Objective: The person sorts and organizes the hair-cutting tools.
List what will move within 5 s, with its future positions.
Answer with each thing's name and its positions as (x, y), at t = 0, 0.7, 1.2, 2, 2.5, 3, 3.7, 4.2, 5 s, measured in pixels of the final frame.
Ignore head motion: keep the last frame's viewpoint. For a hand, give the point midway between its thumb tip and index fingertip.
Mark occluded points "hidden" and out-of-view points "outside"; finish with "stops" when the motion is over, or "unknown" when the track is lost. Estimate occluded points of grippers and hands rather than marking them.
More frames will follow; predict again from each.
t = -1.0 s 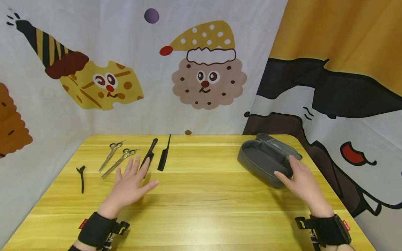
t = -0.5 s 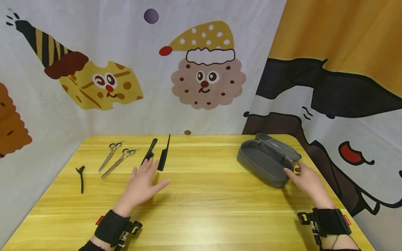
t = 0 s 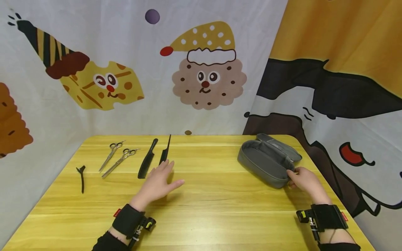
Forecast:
gray zippered tool case: (268, 160) (268, 160) (265, 159) (260, 158) (242, 159) (226, 161) (209, 164) (203, 167) (202, 169)

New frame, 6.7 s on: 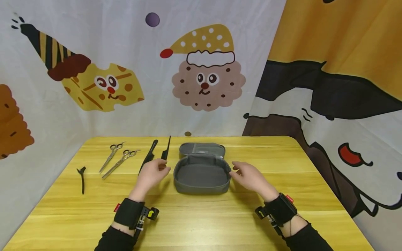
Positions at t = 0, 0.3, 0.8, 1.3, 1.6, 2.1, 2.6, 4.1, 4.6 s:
left hand: (169, 165) (158, 162) (132, 159) (117, 162) (116, 164) (113, 170) (113, 170) (115, 175) (116, 175)
right hand: (233, 168) (234, 165) (233, 161) (228, 161) (225, 162) (218, 163) (212, 163) (197, 166) (194, 168)

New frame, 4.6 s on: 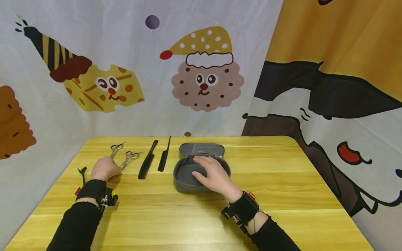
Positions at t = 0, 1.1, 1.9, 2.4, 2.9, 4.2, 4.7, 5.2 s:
silver thinning scissors: (124, 164) (138, 139) (182, 146) (192, 150) (204, 149) (200, 160) (192, 155) (179, 147)
left hand: (117, 175) (140, 151) (183, 158) (193, 163) (184, 152) (189, 157) (176, 151) (166, 146)
right hand: (193, 167) (188, 165) (188, 151) (191, 154) (202, 153) (201, 163) (221, 142) (229, 144)

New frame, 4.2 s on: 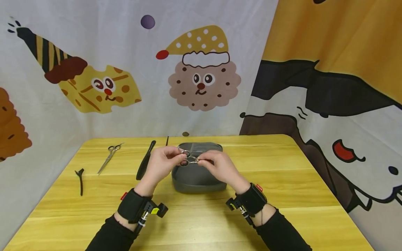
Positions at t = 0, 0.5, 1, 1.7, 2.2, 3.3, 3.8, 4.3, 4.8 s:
silver thinning scissors: (197, 160) (190, 155) (177, 148) (169, 144) (169, 145) (166, 142) (167, 139) stops
left hand: (186, 158) (173, 152) (164, 146) (158, 141) (156, 142) (153, 141) (154, 138) stops
right hand: (198, 163) (218, 141) (227, 143) (225, 148) (223, 152) (223, 144) stops

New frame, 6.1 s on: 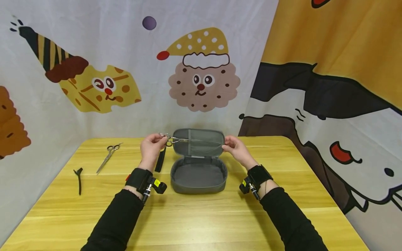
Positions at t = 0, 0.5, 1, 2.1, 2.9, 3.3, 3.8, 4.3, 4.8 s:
silver thinning scissors: (180, 140) (180, 139) (183, 140) (193, 142) stops
left hand: (166, 138) (167, 138) (171, 138) (178, 139) (172, 132) (173, 132) (174, 142) (174, 146) (174, 146)

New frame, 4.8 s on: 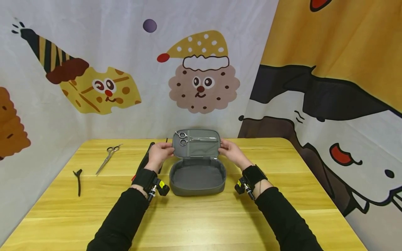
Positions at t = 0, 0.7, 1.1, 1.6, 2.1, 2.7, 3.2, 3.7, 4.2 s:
left hand: (173, 147) (174, 149) (174, 150) (174, 151) (175, 152) (175, 153) (175, 153) (168, 151) (157, 152)
right hand: (219, 143) (219, 145) (217, 147) (217, 150) (220, 151) stops

